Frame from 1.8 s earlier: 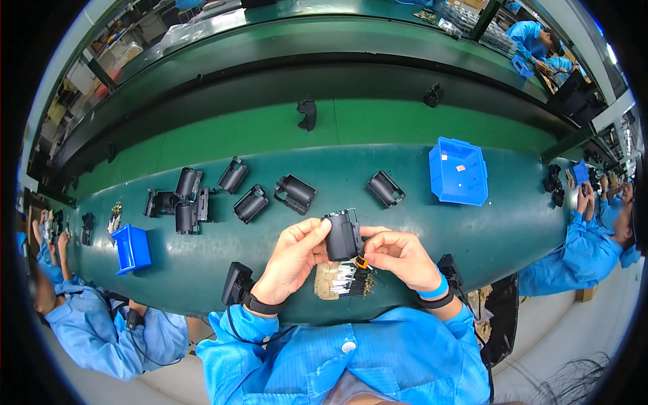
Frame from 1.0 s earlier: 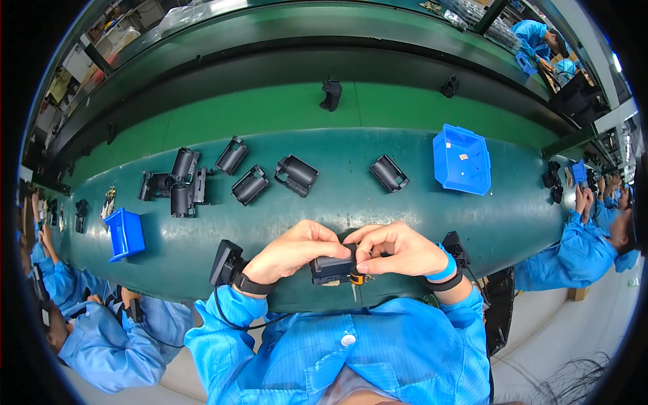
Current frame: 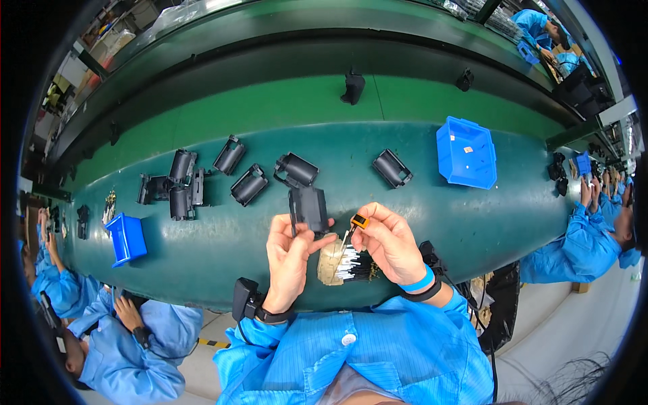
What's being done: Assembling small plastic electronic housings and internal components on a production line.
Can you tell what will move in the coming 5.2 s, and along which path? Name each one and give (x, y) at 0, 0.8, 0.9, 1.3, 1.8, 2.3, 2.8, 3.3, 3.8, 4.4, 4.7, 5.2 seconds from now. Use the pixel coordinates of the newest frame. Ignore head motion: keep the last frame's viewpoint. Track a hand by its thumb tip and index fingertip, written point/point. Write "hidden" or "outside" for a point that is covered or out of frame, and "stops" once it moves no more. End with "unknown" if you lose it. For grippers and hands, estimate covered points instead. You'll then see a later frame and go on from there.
black plastic housing: (308, 211) (302, 209) (304, 209) (323, 215) (336, 229) (325, 226) stops
flex antenna with white-sleeved wire: (354, 226) (334, 230) (336, 232) (351, 246) (352, 249) (335, 246) stops
left hand: (309, 231)/(306, 217) (328, 241)/(325, 234) (330, 242)/(326, 235) (316, 240)/(294, 212) (324, 253)/(321, 216) (327, 254)/(311, 213) (339, 257)/(317, 217) (339, 253)/(319, 219) stops
right hand: (365, 223)/(358, 217) (350, 237)/(349, 227) (349, 237)/(349, 228) (357, 246)/(354, 244) (353, 250)/(350, 248) (347, 250)/(347, 248) stops

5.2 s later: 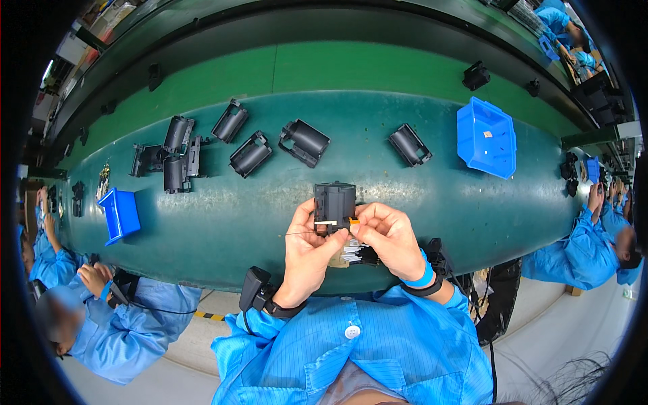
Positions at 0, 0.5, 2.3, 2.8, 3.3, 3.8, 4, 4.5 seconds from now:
black plastic housing: (335, 208) (336, 207) (344, 215) stops
left hand: (346, 232)/(328, 198) (345, 231)/(327, 195) (351, 238)/(340, 202) (352, 238)/(342, 202) (354, 240)/(345, 204) stops
right hand: (354, 227)/(357, 227) (354, 229)/(356, 226) (367, 220)/(376, 210) stops

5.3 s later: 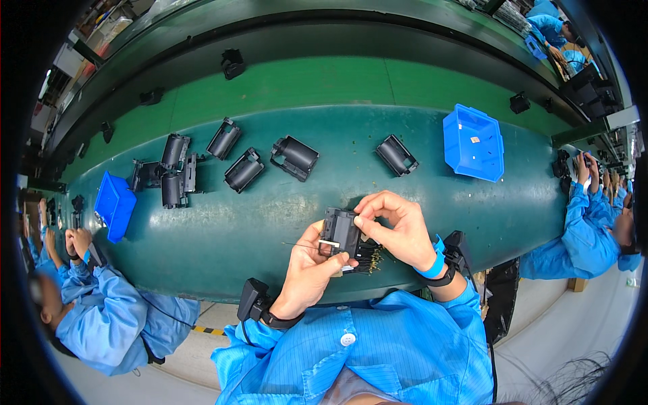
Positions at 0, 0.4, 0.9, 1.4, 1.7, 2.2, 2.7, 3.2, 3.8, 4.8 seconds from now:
black plastic housing: (340, 233) (343, 236) (345, 244) (322, 212) (336, 228) (338, 230) (333, 223) (332, 222) (334, 224) (346, 239)
flex antenna with white-sleeved wire: (338, 245) (338, 247) (336, 253) (329, 203) (335, 212) (346, 229) (341, 235) hidden hidden (345, 236)
left hand: (347, 255)/(341, 220) (346, 257)/(342, 224) (343, 263)/(343, 224) (318, 227)/(321, 212) (328, 233)/(335, 218) (330, 237)/(338, 225) (338, 243)/(340, 225) (336, 246)/(336, 227) (338, 247)/(337, 229) (337, 242)/(346, 227)
right hand: (358, 228)/(361, 218) (347, 233)/(349, 210) (353, 231)/(348, 205) (348, 237)/(346, 236) (357, 230)/(355, 214) (363, 249)/(349, 236) (355, 240)/(353, 229) (356, 241)/(356, 229) (354, 238)/(354, 230) (359, 244)/(359, 234)

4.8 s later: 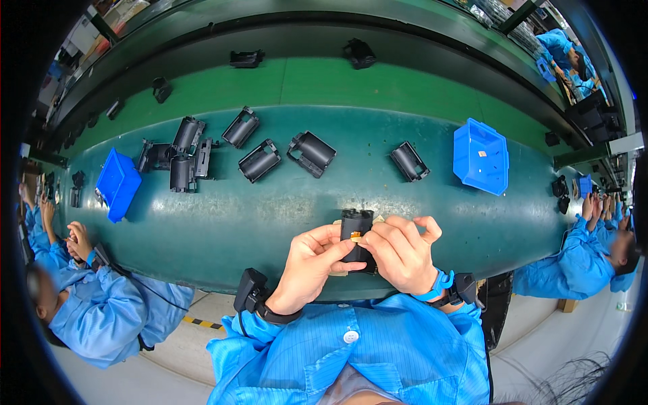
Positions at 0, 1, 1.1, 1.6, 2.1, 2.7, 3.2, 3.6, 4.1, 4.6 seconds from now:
black plastic housing: (356, 238) (356, 230) (355, 228) (362, 216) (357, 215) (358, 217) (358, 227) (355, 232) (355, 238) (361, 233)
flex antenna with white-sleeved wire: (356, 235) (363, 233) (360, 232) (358, 224) (348, 224) (342, 223) (351, 229) (348, 236) (339, 235) (353, 236)
small beige backing paper: (357, 240) (510, 159) hidden hidden hidden hidden hidden hidden hidden hidden
left hand: (348, 240)/(357, 227) (341, 236)/(354, 237) (339, 235)/(350, 237) (352, 241)/(346, 227) (349, 238)/(330, 216) (336, 233)/(333, 226) (337, 242)/(332, 206) (335, 244)/(330, 218) (338, 242)/(330, 226) (349, 251)/(340, 230)
right hand: (370, 244)/(370, 234) (518, 169)/(518, 164) (516, 170)/(517, 162) (364, 247)/(370, 212) (359, 245)/(365, 214) (365, 245)/(368, 211) (370, 251)/(368, 218) (369, 255)/(368, 222) (369, 259)/(368, 227) (367, 261)/(378, 199)

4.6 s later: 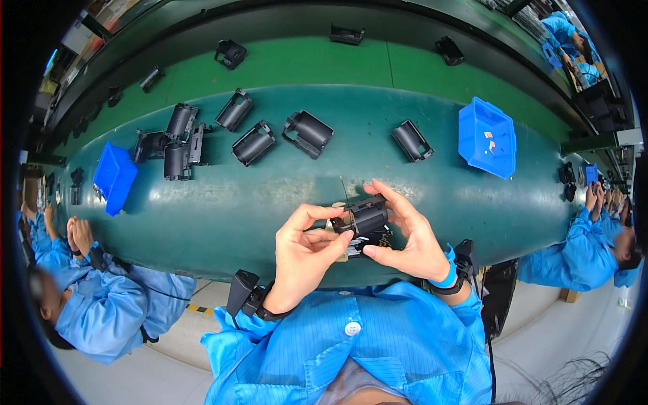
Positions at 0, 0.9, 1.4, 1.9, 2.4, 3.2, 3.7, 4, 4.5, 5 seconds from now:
black plastic housing: (360, 217) (356, 218) (357, 216) (363, 221) (364, 221) (368, 224) (363, 224) (363, 224) (364, 218) (353, 205)
flex antenna with white-sleeved wire: (352, 220) (356, 224) (355, 223) (357, 226) (357, 224) (361, 225) (357, 221) (358, 218) (357, 211) (342, 195)
left hand: (348, 236)/(338, 213) (348, 241)/(337, 217) (347, 241)/(336, 217) (345, 243)/(338, 219) (346, 238)/(341, 212) (348, 237)/(344, 212) (346, 227)/(341, 204) (348, 237)/(339, 200) (349, 238)/(337, 194) (336, 228)/(324, 182)
right hand: (367, 247)/(378, 181) (362, 231)/(363, 191) (361, 232)/(364, 193) (361, 234)/(367, 205) (361, 231)/(367, 207) (368, 229)/(366, 206) (368, 221)/(362, 203) (370, 213)/(359, 202) (371, 204)/(359, 195) (364, 215)/(367, 170)

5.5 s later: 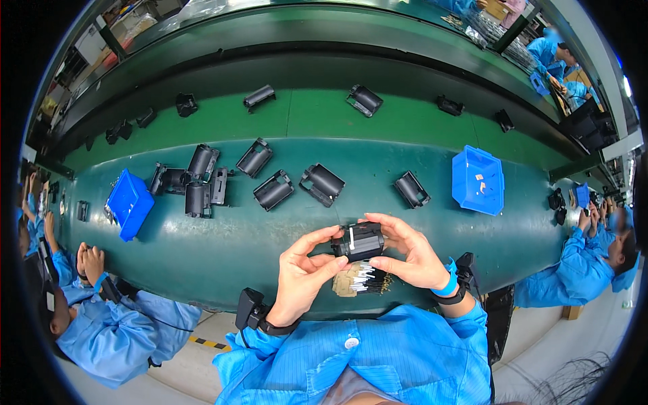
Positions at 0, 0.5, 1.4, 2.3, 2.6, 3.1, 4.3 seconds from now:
black plastic housing: (358, 241) (348, 241) (368, 113) stops
flex antenna with white-sleeved wire: (351, 240) (342, 239) (357, 109) stops
flex antenna with white-sleeved wire: hidden hidden (380, 258) (378, 256) (378, 258) (379, 252) (367, 241)
beige backing paper strip: hidden hidden (382, 250) (377, 250) (377, 251) (384, 249) (482, 178)
left hand: (343, 261)/(334, 227) (331, 246)/(329, 229) (316, 221)/(313, 206) (349, 269)/(352, 259) (354, 274)/(358, 262) (362, 265)/(363, 253) (362, 252)/(362, 243)
right hand: (373, 262)/(369, 215) (363, 262)/(362, 219) (364, 121)/(373, 89) (385, 248)/(386, 245) (389, 247)/(392, 243) (395, 245)/(398, 240) (483, 187)/(483, 185)

